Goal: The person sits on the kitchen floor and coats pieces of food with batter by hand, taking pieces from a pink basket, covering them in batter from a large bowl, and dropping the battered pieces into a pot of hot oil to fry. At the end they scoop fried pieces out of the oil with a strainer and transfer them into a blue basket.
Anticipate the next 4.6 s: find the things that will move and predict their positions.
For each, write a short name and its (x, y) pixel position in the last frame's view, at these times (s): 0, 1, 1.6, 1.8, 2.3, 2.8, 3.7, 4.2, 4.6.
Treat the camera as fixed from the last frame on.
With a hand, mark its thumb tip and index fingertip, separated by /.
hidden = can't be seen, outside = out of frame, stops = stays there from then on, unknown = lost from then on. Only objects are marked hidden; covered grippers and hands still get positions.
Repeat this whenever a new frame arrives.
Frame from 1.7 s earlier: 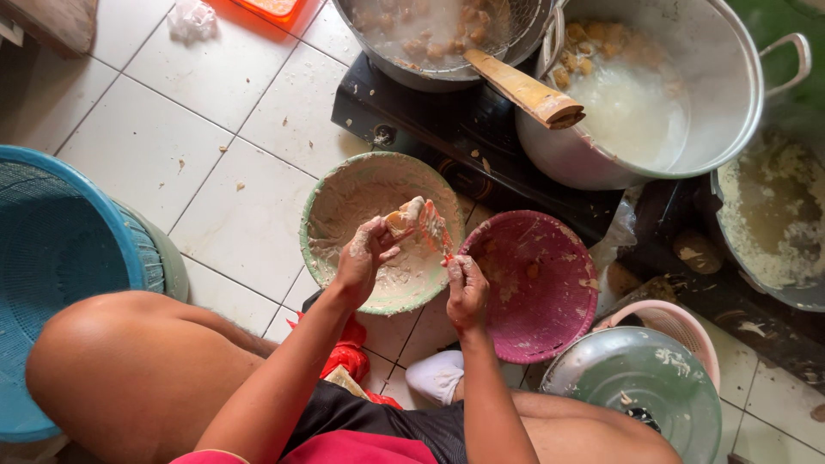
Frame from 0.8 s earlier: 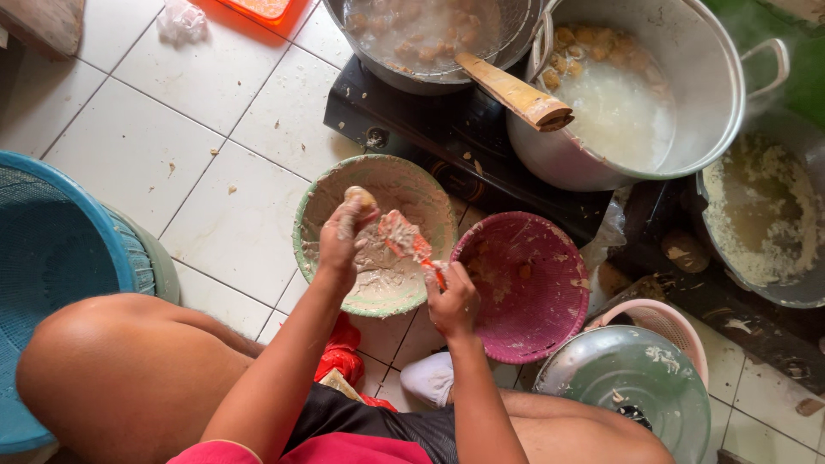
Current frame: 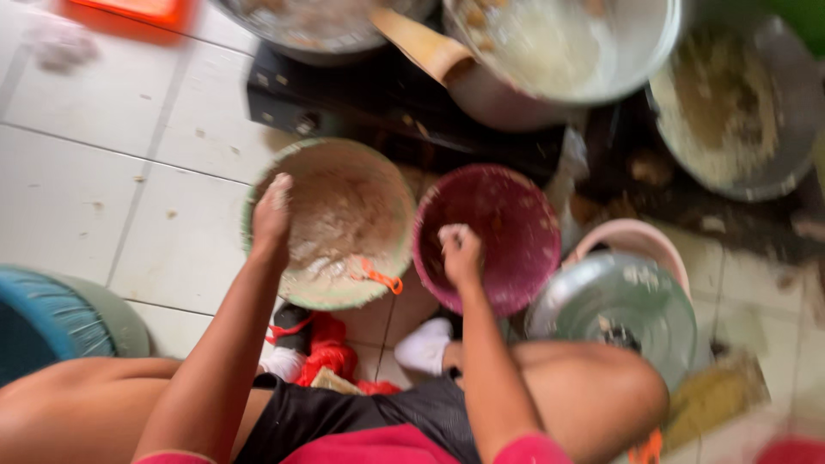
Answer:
orange plastic spatula: (365, 271) (365, 271) (365, 271) (365, 271) (369, 272) (357, 266) (329, 250) (374, 229) (372, 223)
golden tofu piece: hidden (442, 230) (385, 229) (392, 235) (336, 240) (313, 240) (270, 239) (329, 216) (334, 220)
left hand: (286, 177)/(286, 170) (355, 246)/(361, 234) (387, 241)/(384, 233) (385, 242)/(385, 240) (328, 242)/(337, 241) (271, 285)/(272, 290) (264, 247)/(268, 251) (316, 226)/(328, 218) (330, 236)/(330, 218)
right hand: (444, 231)/(442, 231) (449, 228)/(447, 228) (400, 244)/(399, 231) (391, 248)/(391, 239) (373, 267)/(378, 260) (379, 265)/(376, 262) (354, 276)/(343, 271) (395, 254)/(391, 242) (395, 244)/(393, 240)

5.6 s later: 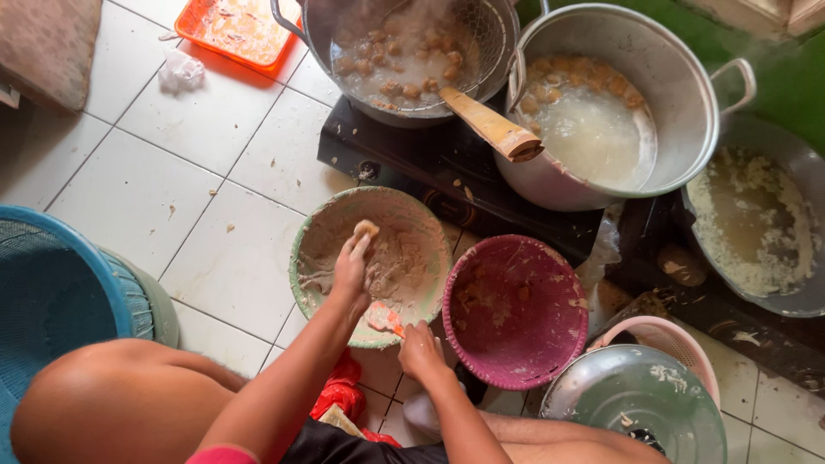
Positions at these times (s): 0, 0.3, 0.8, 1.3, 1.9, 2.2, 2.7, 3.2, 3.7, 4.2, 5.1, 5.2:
orange plastic spatula: (389, 322) (387, 319) (396, 326) (396, 326) (396, 326) (396, 326) (396, 326) (380, 311) (363, 311) (373, 286) (414, 258) (413, 258)
golden tofu piece: hidden hidden hidden hidden (484, 296) (429, 276) (390, 302) (271, 326) (287, 300) (304, 272) (376, 262) (377, 258)
left hand: (369, 233)/(368, 226) (380, 113)/(358, 96) (344, 264)/(338, 249) (368, 290)/(369, 276) (407, 303)/(414, 288) (417, 287)/(422, 280) (394, 299)/(397, 297) (276, 315)/(267, 315) (296, 306)/(297, 314) (294, 268)/(297, 270) (374, 280)/(374, 235) (373, 276)/(374, 235)
right hand: (404, 341)/(408, 335) (396, 348)/(408, 334) (484, 310)/(489, 304) (462, 315)/(465, 301) (469, 286)/(476, 285) (426, 291)/(434, 286) (406, 310)/(410, 296) (399, 328)/(395, 315) (381, 322)/(381, 321) (391, 318)/(383, 310) (437, 284)/(434, 277) (434, 284)/(431, 278)

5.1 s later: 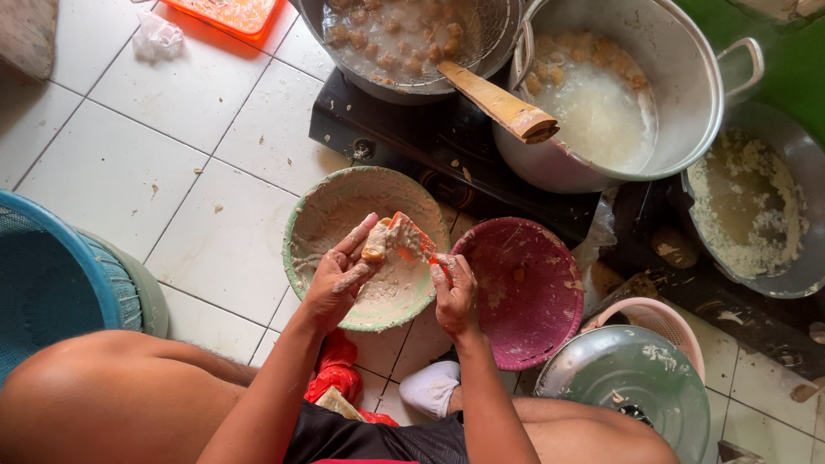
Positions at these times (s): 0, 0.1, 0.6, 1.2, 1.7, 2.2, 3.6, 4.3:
orange plastic spatula: (415, 241) (413, 241) (387, 287) (405, 290) (405, 290) (405, 290) (344, 287) (427, 260)
golden tofu piece: (375, 245) (376, 241) (347, 229) hidden hidden hidden hidden hidden
golden tofu piece: hidden hidden hidden hidden hidden (418, 285) (273, 297) (396, 296)
left hand: (374, 264)/(373, 218) (373, 259)/(372, 217) (358, 230)/(349, 214) (328, 184)/(277, 171) (290, 233)/(259, 220) (408, 268)/(407, 258) (283, 292)/(263, 282) (394, 296)/(391, 303)
right hand: (437, 267)/(433, 260) (434, 268)/(430, 262) (400, 308)/(409, 296) (419, 286)/(418, 271) (460, 306)/(472, 287) (420, 273)/(421, 271) (355, 312)/(348, 307) (410, 286)/(411, 286)

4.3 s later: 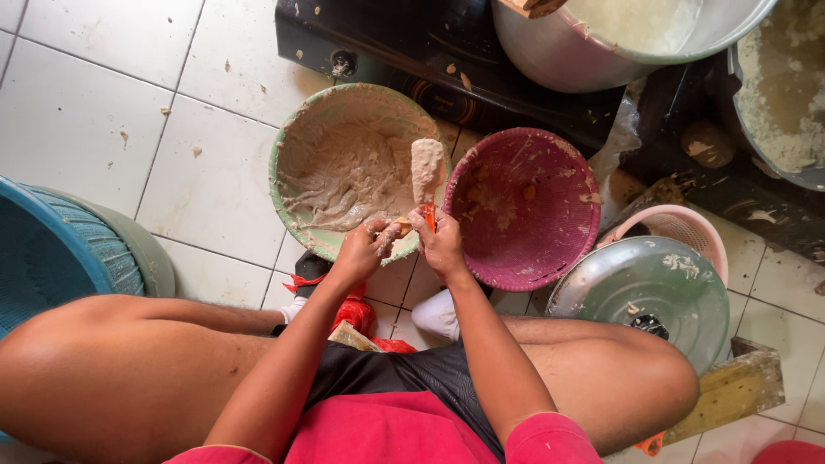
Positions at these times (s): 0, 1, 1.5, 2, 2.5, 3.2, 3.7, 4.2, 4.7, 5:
orange plastic spatula: (427, 187) (404, 189) (404, 197) (384, 237) (394, 242) stops
golden tofu piece: (398, 228) (379, 189) (367, 185) (360, 186) hidden hidden hidden hidden hidden hidden
golden tofu piece: (528, 192) (528, 192) (528, 192) (528, 192) (528, 192) (493, 179) (460, 167) (421, 186) (408, 203) (382, 205)
left hand: (397, 228)/(395, 235) (375, 190)/(383, 170) (373, 201)/(376, 172) (379, 180)/(366, 174) (347, 107)/(305, 63) (366, 229)/(343, 199) (405, 181)/(410, 164) (410, 194)/(410, 182) (394, 197)/(398, 196) (385, 206)/(391, 211)
right hand: (411, 216)/(413, 216) (427, 208)/(424, 209) (429, 213)/(430, 207) (393, 260)/(401, 246) (462, 195)/(460, 189) (503, 198)/(527, 179) (484, 174)/(473, 169) (422, 200)/(430, 191) (421, 202)/(423, 197) (390, 208)/(393, 200)

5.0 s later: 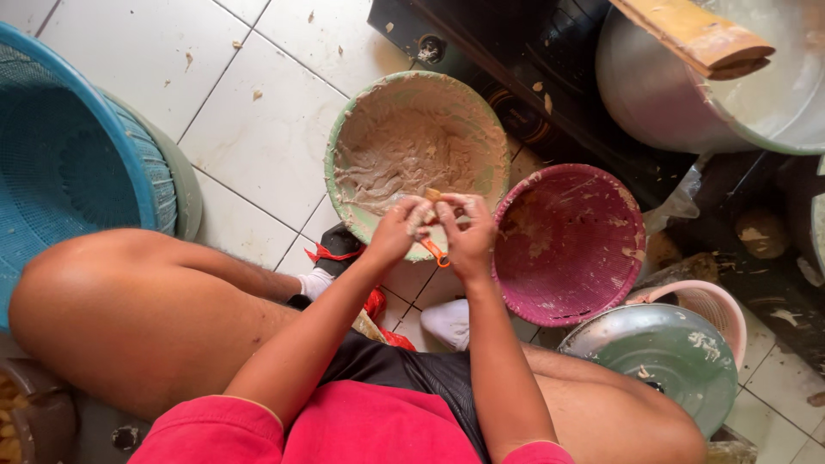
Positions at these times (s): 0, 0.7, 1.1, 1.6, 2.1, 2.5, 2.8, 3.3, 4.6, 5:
orange plastic spatula: (434, 250) (394, 209) (355, 200) (433, 187) (464, 192) (466, 188) (446, 190) (424, 231) (431, 233) (431, 233)
golden tofu piece: (431, 202) (334, 212) (362, 196) (406, 170) (435, 182) (441, 179) (404, 152) hidden hidden hidden
golden tofu piece: hidden hidden hidden hidden hidden hidden hidden hidden (514, 217) (469, 185)
left hand: (430, 204)/(434, 210) (343, 212)/(335, 208) (327, 208)/(326, 207) (404, 179)/(401, 168) (430, 191)/(436, 173) (429, 197)/(434, 171) (398, 170)/(401, 159) outside (401, 180)/(404, 157) (467, 186)/(473, 182)
right hand: (440, 208)/(444, 201) (404, 223)/(409, 232) (373, 222)/(363, 227) (443, 221)/(436, 213) (478, 216)/(466, 216) (475, 213)/(464, 213) (462, 225)/(462, 222) (445, 240)/(449, 228) (516, 214)/(526, 206) (477, 207)/(485, 199)

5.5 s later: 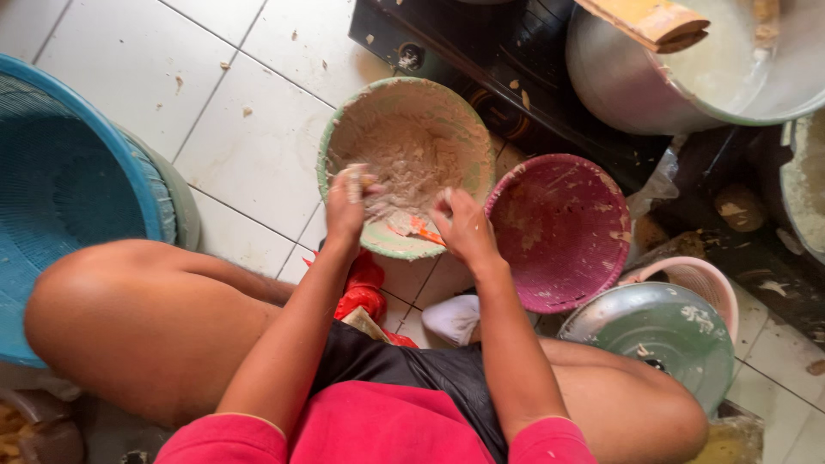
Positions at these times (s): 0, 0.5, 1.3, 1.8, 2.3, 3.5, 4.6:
orange plastic spatula: (418, 228) (399, 218) (391, 211) (461, 182) (444, 181) (427, 216) (412, 240)
golden tofu piece: (357, 175) (336, 189) (305, 210) (436, 216) (422, 153) (399, 171) hidden
left hand: (353, 170)/(366, 165) (326, 215)/(319, 204) (304, 206)/(304, 204) (429, 217)/(434, 217) (410, 156)/(409, 157) (401, 175)/(405, 177) (345, 146)/(332, 129)
right hand: (435, 214)/(441, 209) (425, 227)/(424, 222) (403, 243)/(396, 237) (447, 211)/(443, 212) (457, 211)/(437, 211) (439, 241)/(446, 233) (500, 214)/(520, 201)

